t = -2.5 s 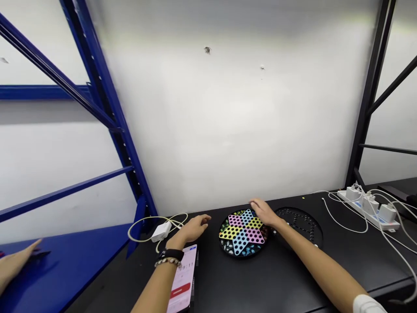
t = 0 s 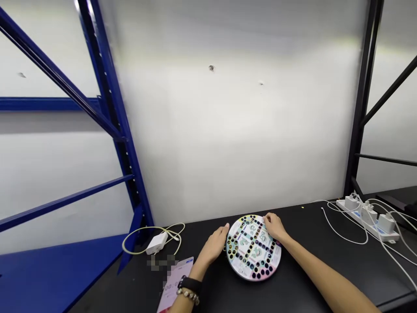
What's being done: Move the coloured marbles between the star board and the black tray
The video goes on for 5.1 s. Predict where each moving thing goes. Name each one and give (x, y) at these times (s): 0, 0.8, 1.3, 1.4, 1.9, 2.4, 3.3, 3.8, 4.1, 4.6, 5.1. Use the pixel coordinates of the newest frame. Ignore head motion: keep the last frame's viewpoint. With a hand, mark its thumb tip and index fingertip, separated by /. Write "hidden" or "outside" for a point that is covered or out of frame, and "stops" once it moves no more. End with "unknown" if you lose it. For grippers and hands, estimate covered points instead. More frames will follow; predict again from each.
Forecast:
black round tray with white printed back: (253, 247) (250, 243) (251, 244) (251, 244) (252, 244) (256, 247) (302, 231) stops
right hand: (265, 216)/(265, 223) (252, 239)/(254, 222) (253, 238)/(256, 221) (254, 236)/(259, 219) (257, 229)/(262, 218) (265, 214)/(264, 213) (272, 226)/(272, 224) (264, 232)/(265, 230) (261, 231)/(260, 225) (255, 228)/(256, 224) (256, 223)/(257, 227)

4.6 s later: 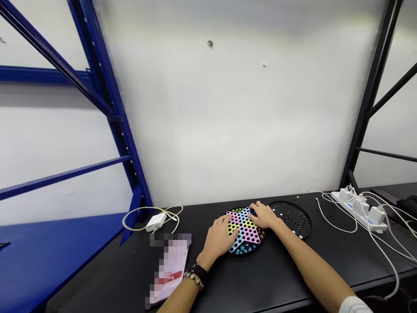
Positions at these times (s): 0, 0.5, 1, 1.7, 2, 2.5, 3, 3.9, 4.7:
round star checkers board: (244, 230) (244, 230) (244, 229) (244, 231) (245, 232) (244, 232) (247, 236) (248, 240) (248, 240)
handful of dark blue marbles: hidden hidden hidden hidden (260, 215) (268, 213) (276, 210) stops
left hand: (235, 228)/(233, 216) (235, 228)/(233, 218) (235, 228)/(233, 219) (235, 229)/(233, 220) (235, 228)/(233, 221) (235, 228)/(233, 221) (235, 235)/(240, 222) stops
right hand: (249, 214)/(250, 210) (250, 210)/(251, 213) (254, 211)/(254, 217) (254, 213)/(256, 220) (255, 210)/(258, 219) (269, 200)/(271, 208) (253, 210)/(248, 208) (246, 213)/(248, 218) (248, 211)/(251, 220)

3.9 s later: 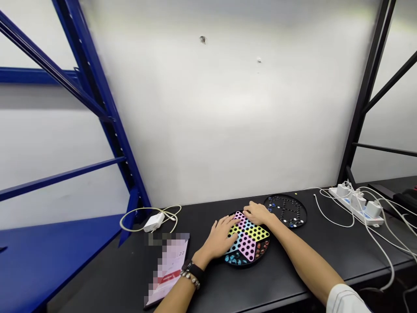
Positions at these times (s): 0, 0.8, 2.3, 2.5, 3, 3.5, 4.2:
handful of yellow marbles: hidden hidden hidden (253, 215) (261, 206) (270, 206) (282, 208)
left hand: (234, 234)/(240, 221) (235, 234)/(240, 221) (237, 233)/(240, 221) (237, 233)/(241, 221) (238, 232)/(241, 221) (237, 229)/(235, 217) (232, 226)/(229, 219)
right hand: (244, 211)/(246, 215) (246, 209)/(249, 217) (247, 212)/(250, 217) (248, 211)/(252, 219) (257, 200)/(260, 209) (256, 206)/(261, 208) (235, 234)/(237, 218)

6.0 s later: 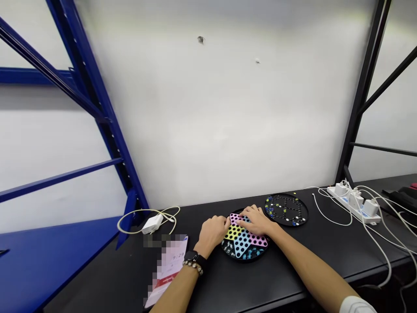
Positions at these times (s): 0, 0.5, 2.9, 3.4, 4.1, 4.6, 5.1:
round star checkers board: (244, 235) (244, 236) (244, 236) (244, 236) (243, 223) (242, 223) (244, 229)
handful of green marbles: hidden hidden (249, 217) (247, 216) (263, 211) (274, 207) (274, 207)
left hand: (229, 218)/(224, 226) (251, 205)/(249, 211) (218, 231)/(217, 230) (241, 215)/(237, 213) (228, 226)/(227, 216) (229, 224)/(221, 224) (228, 219)/(225, 219)

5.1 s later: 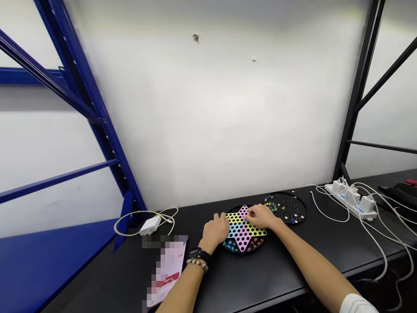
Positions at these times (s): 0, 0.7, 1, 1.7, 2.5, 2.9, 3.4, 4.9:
left hand: (227, 219)/(224, 219) (226, 219)/(223, 227) (225, 215)/(221, 224) (248, 207)/(247, 215) (241, 232)/(236, 216) (237, 226)/(233, 210) (227, 217)/(218, 216) (222, 218)/(218, 224)
right hand: (246, 216)/(252, 221) (246, 217)/(253, 222) (245, 216)/(252, 221) (241, 203)/(240, 219) (270, 195)/(272, 200) (247, 218)/(251, 212) (245, 217)/(255, 218) (245, 218)/(256, 220)

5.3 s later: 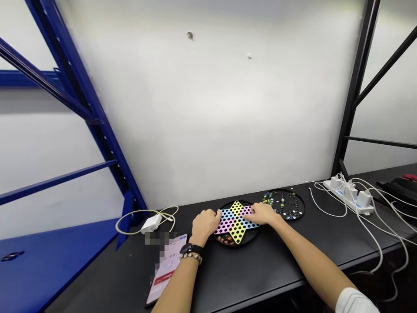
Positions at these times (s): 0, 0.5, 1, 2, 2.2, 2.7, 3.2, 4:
left hand: (219, 210)/(214, 220) (218, 200)/(217, 217) (249, 208)/(248, 212) (241, 223)/(240, 216) (239, 225)/(241, 216) (225, 219)/(218, 215) (222, 215)/(217, 217) (221, 215)/(218, 225)
right hand: (242, 217)/(254, 218) (242, 208)/(254, 213) (239, 201)/(241, 215) (246, 210)/(247, 208) (243, 213)/(247, 213) (245, 211)/(254, 218) (245, 215)/(253, 219) (245, 217)/(254, 219)

